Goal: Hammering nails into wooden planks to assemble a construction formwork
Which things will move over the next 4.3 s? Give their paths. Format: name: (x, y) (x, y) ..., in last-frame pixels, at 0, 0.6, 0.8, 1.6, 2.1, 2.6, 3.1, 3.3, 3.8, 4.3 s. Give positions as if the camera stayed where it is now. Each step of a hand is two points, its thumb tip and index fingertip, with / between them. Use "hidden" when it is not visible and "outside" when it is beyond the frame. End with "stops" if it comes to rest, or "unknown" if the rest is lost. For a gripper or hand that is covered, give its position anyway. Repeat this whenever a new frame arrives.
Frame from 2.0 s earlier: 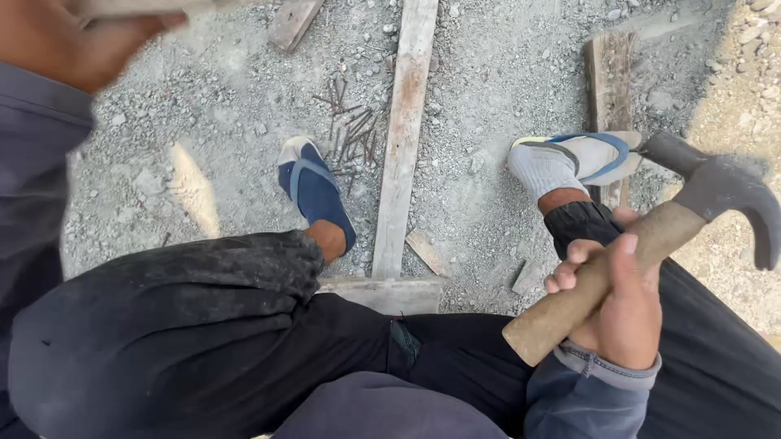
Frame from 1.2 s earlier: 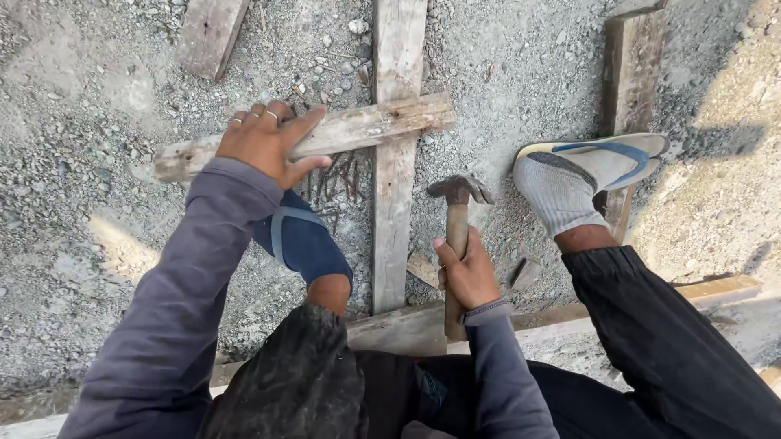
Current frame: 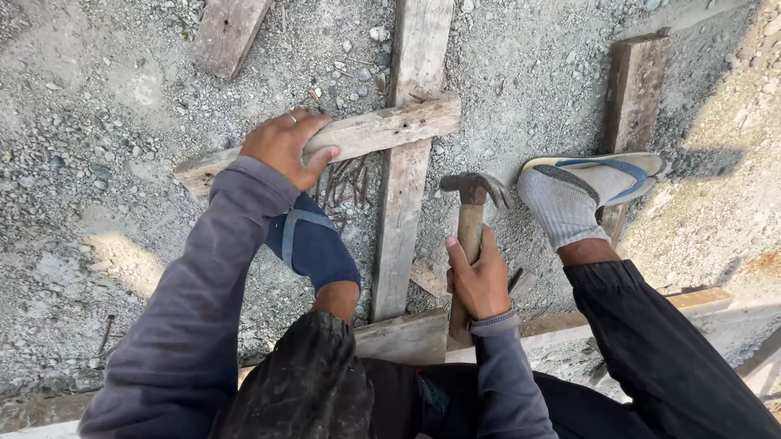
claw hammer with wooden handle: (469, 234) (484, 223) (466, 215) (506, 246) (473, 267) (466, 252) (478, 236) (480, 218) (451, 190) (463, 186)
short weathered wooden plank with nail holes: (320, 144) (290, 177) (268, 184) (278, 202) (270, 208) (271, 182) (296, 130) (303, 127) (304, 123) (305, 121)
left hand: (327, 154)/(326, 124) (318, 182)/(323, 158) (320, 179)/(322, 176) (351, 170)/(324, 161) (362, 164)/(329, 166) (341, 171)/(352, 159) (309, 146)/(318, 104) (320, 135)/(316, 101) (329, 126)/(319, 99) (330, 125)/(319, 103)
right hand: (448, 242)/(464, 237) (448, 235)/(449, 245) (434, 226)/(441, 212) (453, 250)/(481, 217) (436, 278)/(448, 263) (431, 276)/(433, 266) (458, 246)/(462, 243) (456, 225)/(462, 225) (421, 206)/(449, 191) (428, 196)/(459, 171)

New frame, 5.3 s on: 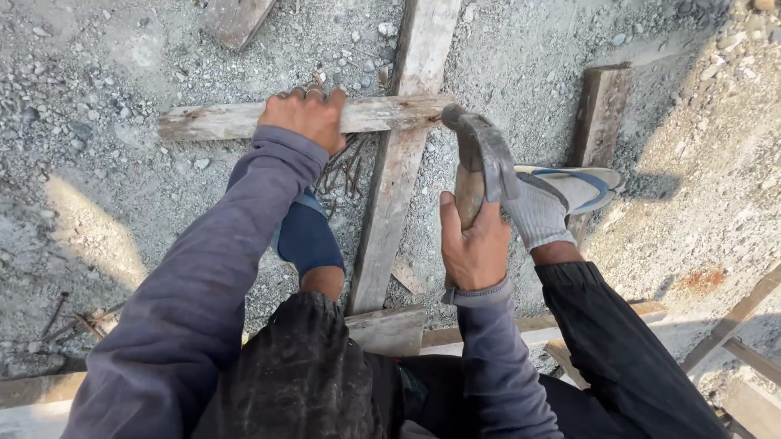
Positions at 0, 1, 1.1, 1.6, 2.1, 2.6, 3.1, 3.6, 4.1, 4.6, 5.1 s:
claw hammer with wooden handle: (472, 189) (461, 199) (479, 214) (514, 196) (496, 204) (493, 208) (488, 203) (504, 225) (484, 218) (461, 208) (445, 198)
short weathered wooden plank with nail holes: (307, 117) (310, 120) (306, 123) (306, 132) (306, 129) (303, 128) (302, 128) (302, 132) (298, 126) (302, 127) (305, 124)
left hand: (338, 122)/(329, 101) (339, 125)/(329, 106) (333, 132)/(329, 112) (333, 140)/(326, 113) (330, 141)/(324, 114) (329, 133)/(326, 104) (323, 129)/(324, 105) (312, 130)/(316, 104) (307, 114)/(313, 102) (319, 135)/(316, 103) (321, 144)/(320, 100)
right hand: (443, 194)/(459, 194) (431, 205)/(453, 203) (446, 218)/(467, 229) (493, 213)/(496, 189) (471, 227)/(465, 200) (478, 230)/(477, 219) (477, 225)/(483, 195) (463, 233)/(486, 211) (459, 217)/(455, 216) (442, 221)/(450, 209) (431, 213)/(434, 199)

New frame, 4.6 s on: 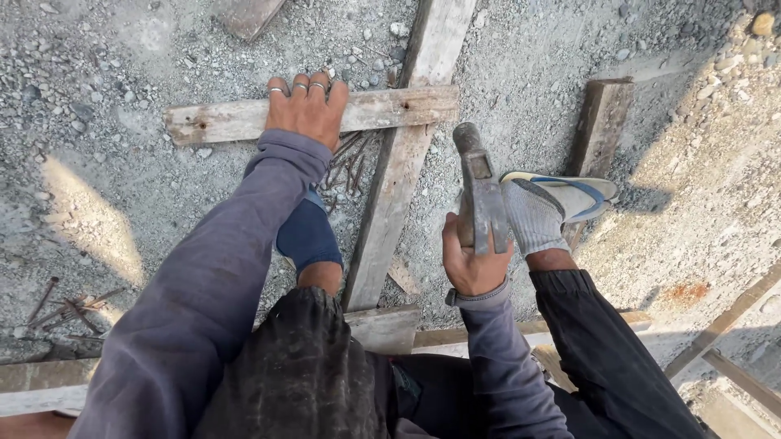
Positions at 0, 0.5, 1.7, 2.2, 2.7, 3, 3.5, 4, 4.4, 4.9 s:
claw hammer with wooden handle: (473, 205) (453, 195) (487, 205) (484, 174) (470, 171) (455, 220) (438, 224) stops
left hand: (330, 124)/(330, 91) (330, 134)/(334, 89) (334, 143)/(338, 120) (346, 137)/(331, 119) (342, 133)/(332, 116) (350, 124)/(346, 86) (345, 113)/(343, 115) (330, 182)/(340, 171) (338, 180)/(337, 164) (390, 97)/(402, 91)
right hand: (453, 217)/(463, 205) (438, 209)/(442, 195) (450, 210)/(470, 198) (457, 188)/(468, 203) (445, 187)/(458, 202) (434, 231)/(445, 228) (421, 233)/(429, 225) stops

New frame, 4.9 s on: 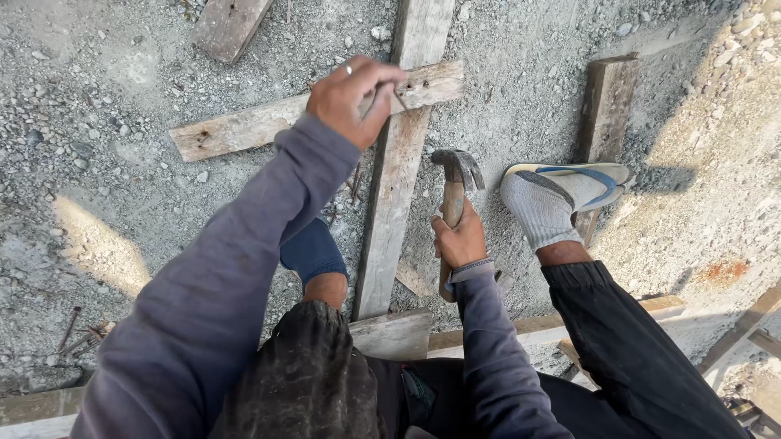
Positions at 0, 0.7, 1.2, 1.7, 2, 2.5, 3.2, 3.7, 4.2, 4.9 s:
claw hammer with wooden handle: (453, 207) (478, 144) (482, 140) (483, 145) (543, 174) (487, 204) (522, 224) (488, 222) (460, 225) (497, 219)
short weathered wooden plank with nail holes: (317, 112) (320, 144) (320, 141) (317, 140) (313, 143) (309, 148) (299, 130) (298, 136) (297, 112) (309, 175)
rusty nail: (399, 100) (428, 122) (434, 118) (435, 123) (436, 126) (437, 131) (438, 141) hidden hidden hidden
left hand: (386, 82)/(398, 75) (408, 127)/(423, 112) (429, 111)/(440, 103) (435, 128)/(444, 111) (433, 128)/(439, 112) (433, 134)/(439, 125) (434, 147)/(438, 136) (360, 159)/(342, 114) (357, 134)/(342, 89) (349, 194)/(333, 159)
right hand: (436, 220)/(442, 210) (461, 134)/(461, 133) (461, 134)/(465, 131) (460, 136)/(465, 126) (503, 187)/(531, 157) (451, 222)/(503, 178) (482, 239)/(541, 198) (467, 225)/(491, 199) (444, 227)/(450, 220) (447, 215)/(497, 193)

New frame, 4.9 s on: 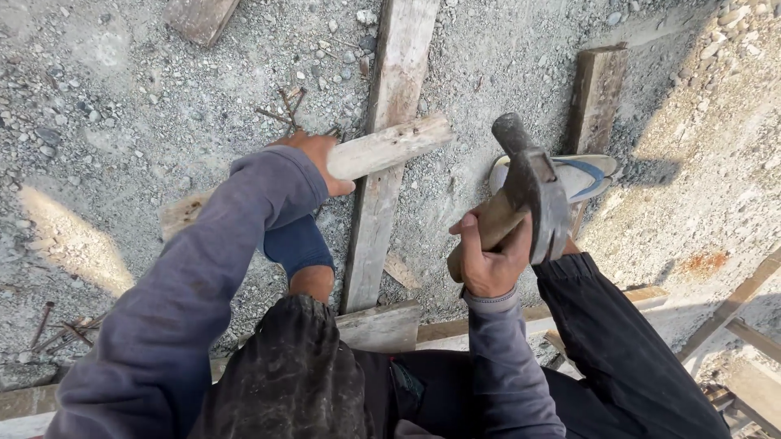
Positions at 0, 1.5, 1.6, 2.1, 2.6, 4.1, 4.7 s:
claw hammer with wooden handle: (503, 213) (501, 225) (528, 256) (545, 246) (500, 213) (456, 199) (449, 204)
short weathered wooden plank with nail holes: (310, 172) (304, 164) (303, 165) (301, 162) (301, 169) (298, 161) (294, 170)
right hand: (453, 211)/(503, 188) (458, 223)/(461, 223) (473, 225)/(491, 239) (485, 215)/(499, 223) (461, 213)/(473, 216) (436, 221)/(439, 228) (431, 223)/(434, 236)

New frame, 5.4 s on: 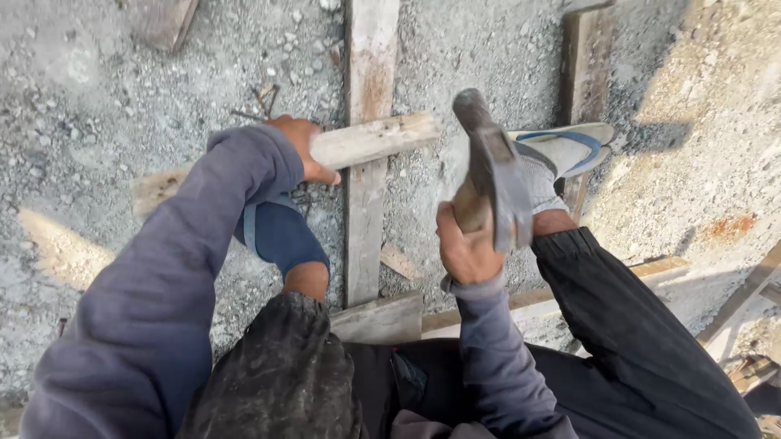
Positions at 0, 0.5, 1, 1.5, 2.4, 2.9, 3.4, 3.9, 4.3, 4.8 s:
claw hammer with wooden handle: (478, 198) (453, 173) (438, 187) (438, 193) (525, 222) (500, 197) (465, 179) (455, 181) (471, 180) (499, 187)
short weathered wooden plank with nail holes: (290, 159) (290, 144) (278, 160) (280, 159) (287, 153) (283, 158) (278, 143) (277, 151) (307, 121) (297, 120)
left hand: (339, 179)/(317, 144) (338, 183)/(318, 149) (339, 184)/(321, 145) (340, 185)/(320, 152) (338, 171)/(321, 130) (338, 177)/(322, 134) (332, 176)/(319, 138) (330, 174)/(316, 140) (330, 124)/(318, 98) (313, 131)/(314, 103)
right hand: (453, 207)/(463, 194) (437, 203)/(442, 197) (427, 206)/(432, 207) (429, 215)/(435, 187) (468, 208)/(480, 214) (463, 201)/(483, 184) (433, 204)/(438, 213) (431, 202)/(432, 201) (449, 201)/(452, 191) (465, 203)/(480, 171)

